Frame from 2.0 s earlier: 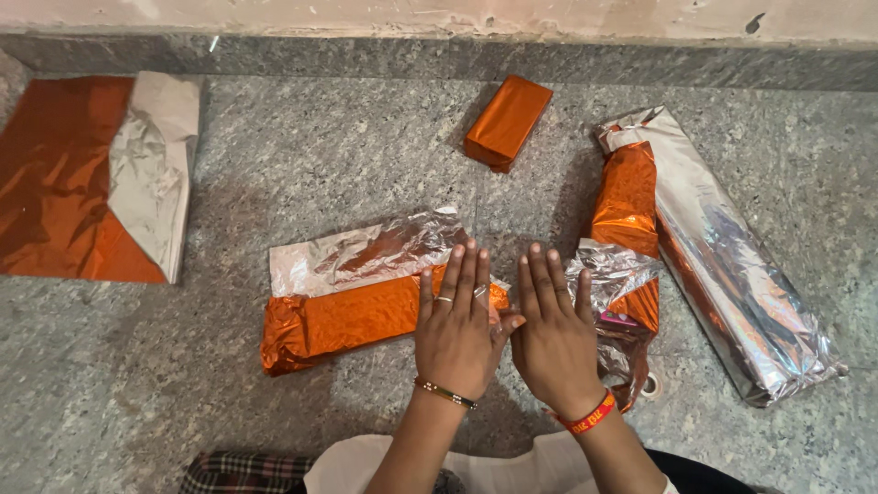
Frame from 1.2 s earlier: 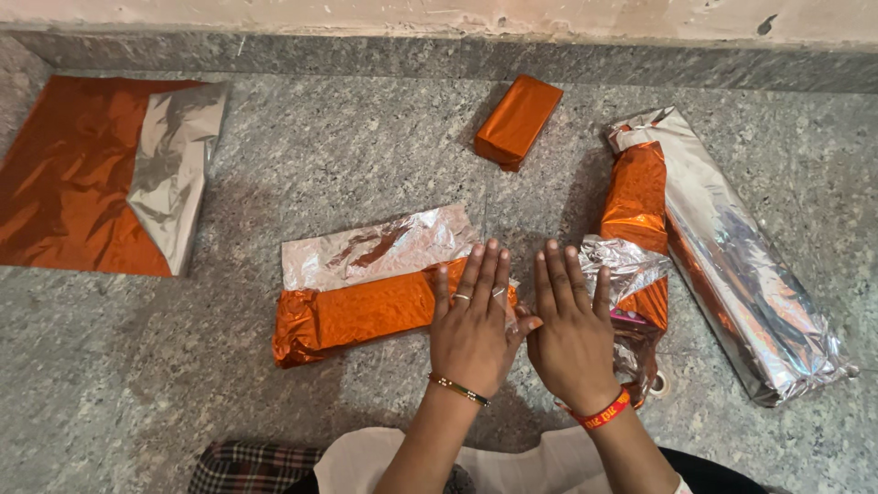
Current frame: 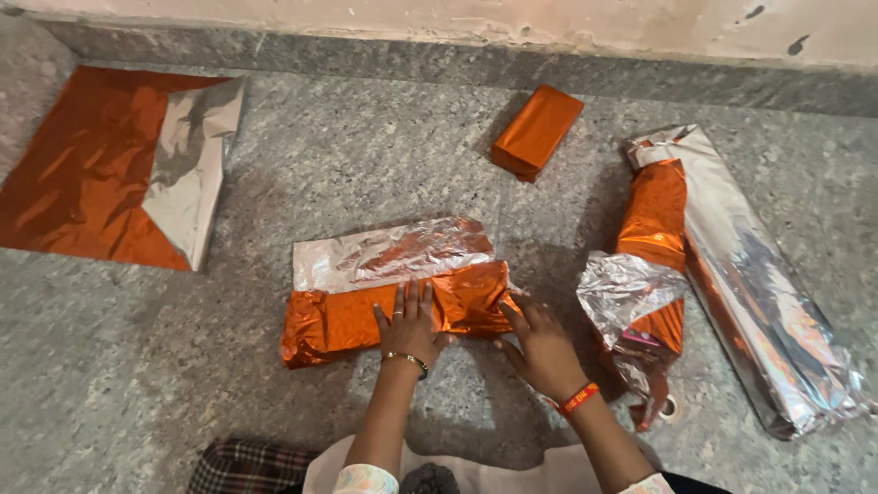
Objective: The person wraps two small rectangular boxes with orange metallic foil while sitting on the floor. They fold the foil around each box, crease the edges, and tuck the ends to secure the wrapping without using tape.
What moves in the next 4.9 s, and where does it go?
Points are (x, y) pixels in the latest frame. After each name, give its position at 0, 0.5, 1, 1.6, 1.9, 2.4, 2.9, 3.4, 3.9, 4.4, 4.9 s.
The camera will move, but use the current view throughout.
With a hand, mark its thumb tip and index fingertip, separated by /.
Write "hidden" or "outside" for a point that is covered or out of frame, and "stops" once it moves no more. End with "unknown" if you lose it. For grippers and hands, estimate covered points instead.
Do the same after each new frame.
long orange and silver foil wrapping: (395, 296) (412, 296) (466, 323) (483, 322) (505, 330) (509, 321) (502, 323) (520, 311) (514, 318) (510, 319) (530, 306)
left hand: (449, 338)/(426, 280) (439, 328)/(447, 289) (463, 393)/(465, 307) (471, 358)/(492, 317) (464, 351)/(488, 333) (463, 367)/(486, 338) (431, 342)/(464, 322) (515, 340)/(450, 301) (519, 339)/(452, 301) (508, 351)/(474, 304) (488, 337)/(470, 307)
right hand: (501, 343)/(507, 303) (503, 327)/(511, 286) (516, 322)/(518, 307) (551, 306)/(575, 267) (595, 290)/(598, 285) (593, 289)/(595, 283) (641, 284)/(637, 290) (662, 280)/(679, 280) (611, 319)/(609, 314) (598, 333)/(594, 327) (649, 300)/(660, 298)

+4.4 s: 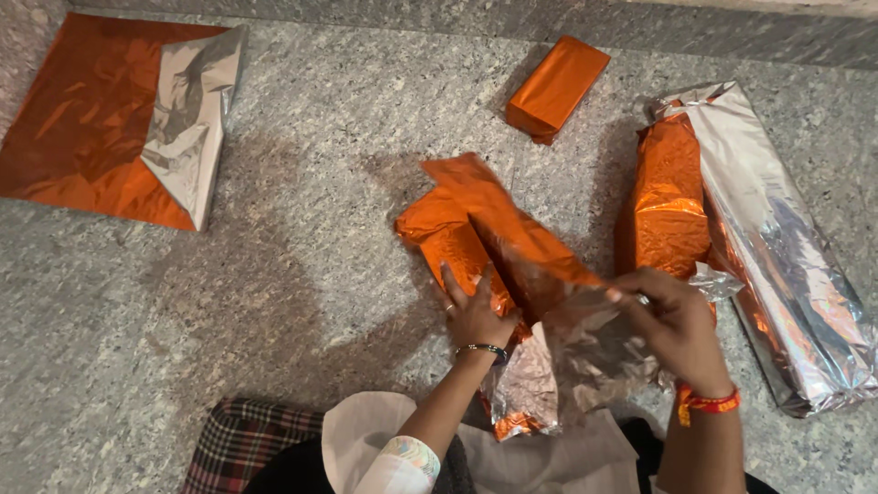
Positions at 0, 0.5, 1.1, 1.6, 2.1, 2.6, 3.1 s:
long orange and silver foil wrapping: (521, 281) (542, 270) (533, 261) (542, 246) (544, 239) (537, 232) (540, 228)
left hand: (518, 314)/(486, 266) (498, 300)/(482, 269) (405, 288)/(411, 250) (425, 280)/(388, 240) (431, 288)/(421, 261) (410, 270)/(405, 254) (441, 289)/(397, 242)
right hand: (611, 298)/(608, 292) (669, 270)/(681, 269) (693, 276)/(708, 281) (700, 263)/(714, 268) (715, 264)/(724, 266) (749, 275)/(755, 272) (747, 269)/(748, 268)

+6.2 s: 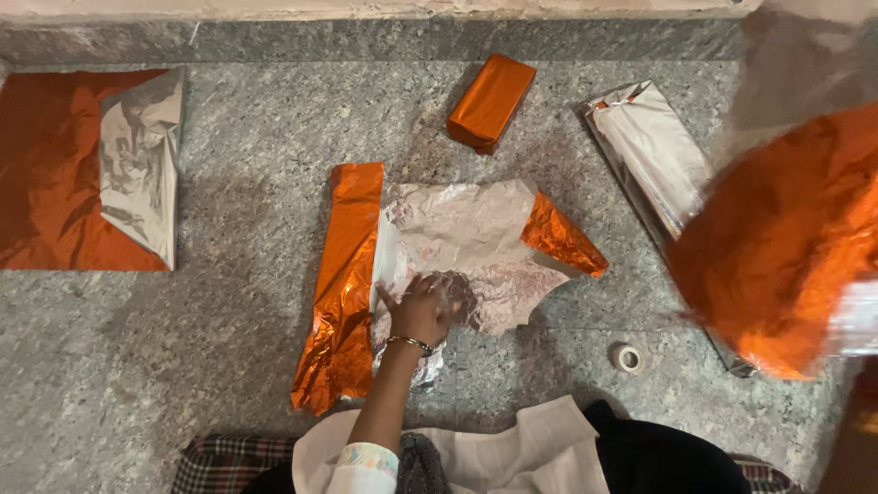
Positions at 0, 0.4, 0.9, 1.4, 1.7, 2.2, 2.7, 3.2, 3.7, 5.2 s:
long orange and silver foil wrapping: (398, 274) (388, 284) (388, 284) (388, 284) (407, 269) (419, 275) (393, 276) stops
pink box in loose orange foil: (782, 247) (677, 214) (656, 248) (459, 290) (552, 258) (550, 253) (514, 243) (521, 263) (535, 252) (530, 240)
torn foil scrap: (508, 247) (498, 266) (251, 251) (55, 318) (55, 318) (55, 318) (55, 318) (55, 318) hidden hidden
left hand: (444, 311)/(447, 281) (486, 321)/(480, 291) (317, 269)/(313, 268) (289, 264)/(266, 257) (439, 300)/(419, 261) (466, 313)/(452, 285) (505, 343)/(490, 276) (505, 311)/(491, 274) (513, 320)/(499, 274) (478, 310)/(497, 293)
right hand: (820, 250)/outside (590, 274)/(688, 270) (613, 276)/(676, 278) (479, 339)/(498, 279) (551, 281)/(587, 260) (555, 287)/(593, 245) (553, 279)/(557, 250) (540, 302)/(565, 256) (538, 328)/(566, 263) (513, 338)/(577, 267)

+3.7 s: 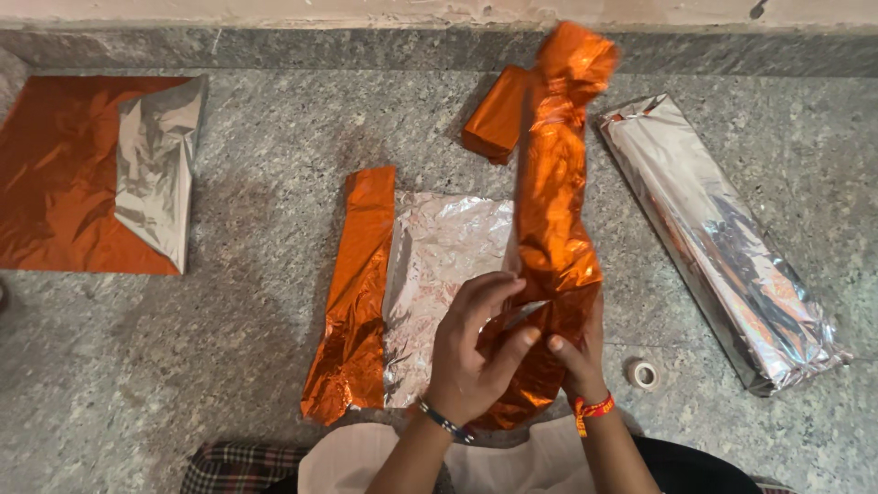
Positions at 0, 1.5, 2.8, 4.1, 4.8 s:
pink box in loose orange foil: (551, 261) (547, 248) (551, 241) (559, 241) (570, 242)
left hand: (530, 331)/(516, 284) (492, 318)/(512, 302) (510, 316)/(488, 285) (501, 318)/(492, 287) (522, 323)/(511, 308)
right hand: (553, 338)/(580, 270) (527, 347)/(593, 275) (509, 323)/(572, 290) (506, 332)/(575, 296) (523, 322)/(584, 292)

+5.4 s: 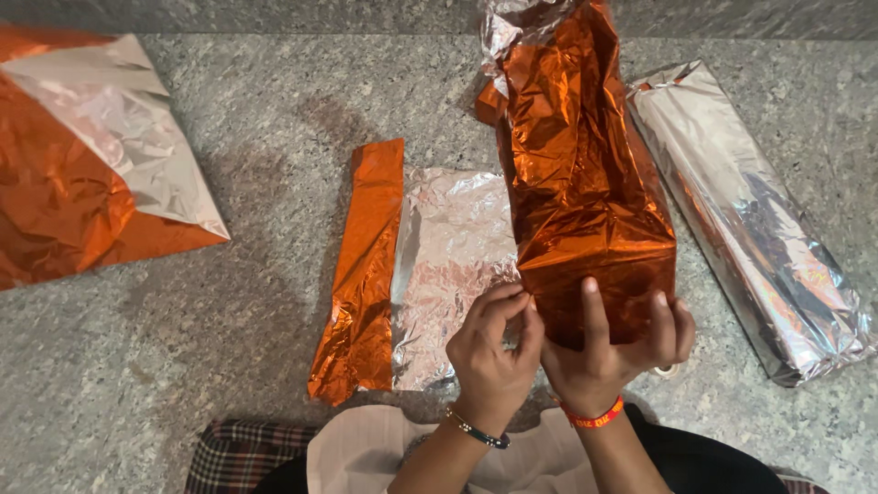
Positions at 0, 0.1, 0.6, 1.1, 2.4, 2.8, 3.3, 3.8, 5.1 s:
pink box in loose orange foil: (590, 220) (591, 220) (588, 221) (594, 220) (587, 220) (585, 220) (588, 219) (582, 223) (545, 273)
left hand: (530, 303)/(519, 295) (529, 303)/(519, 295) (527, 302)/(517, 292) (528, 304)/(516, 289) (529, 303)/(515, 286) (529, 301)/(520, 291) (529, 303)/(522, 293) (526, 303)/(515, 289) (517, 299)/(489, 272)
right hand: (534, 308)/(585, 284) (534, 307)/(584, 286) (530, 310)/(580, 283) (530, 311)/(588, 279) (536, 309)/(588, 277) (530, 312)/(586, 278) (531, 312)/(583, 281) (526, 316)/(585, 280) (570, 336)/(594, 260)

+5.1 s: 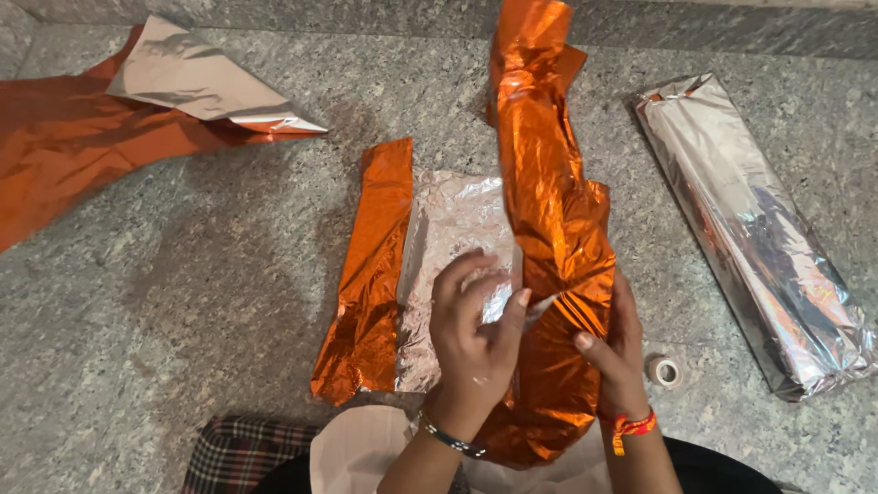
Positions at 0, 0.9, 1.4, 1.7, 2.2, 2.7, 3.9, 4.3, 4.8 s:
pink box in loose orange foil: (556, 274) (529, 274) (534, 274) (533, 275) (530, 274) (534, 276) (523, 296) (541, 287) (631, 248)
left hand: (530, 298)/(503, 271) (519, 326)/(504, 250) (518, 325)/(510, 265) (518, 321)/(513, 267) (520, 315)/(510, 261) (534, 318)/(514, 257) (467, 272)/(487, 260) (474, 266)/(498, 256) (542, 213)/(558, 207)
right hand: (579, 337)/(605, 264) (605, 348)/(620, 287) (595, 328)/(619, 293) (590, 342)/(619, 292) (597, 333)/(605, 321) (610, 323)/(619, 323) (645, 294)/(635, 299) (661, 297)/(651, 296) (762, 284)/(744, 278)

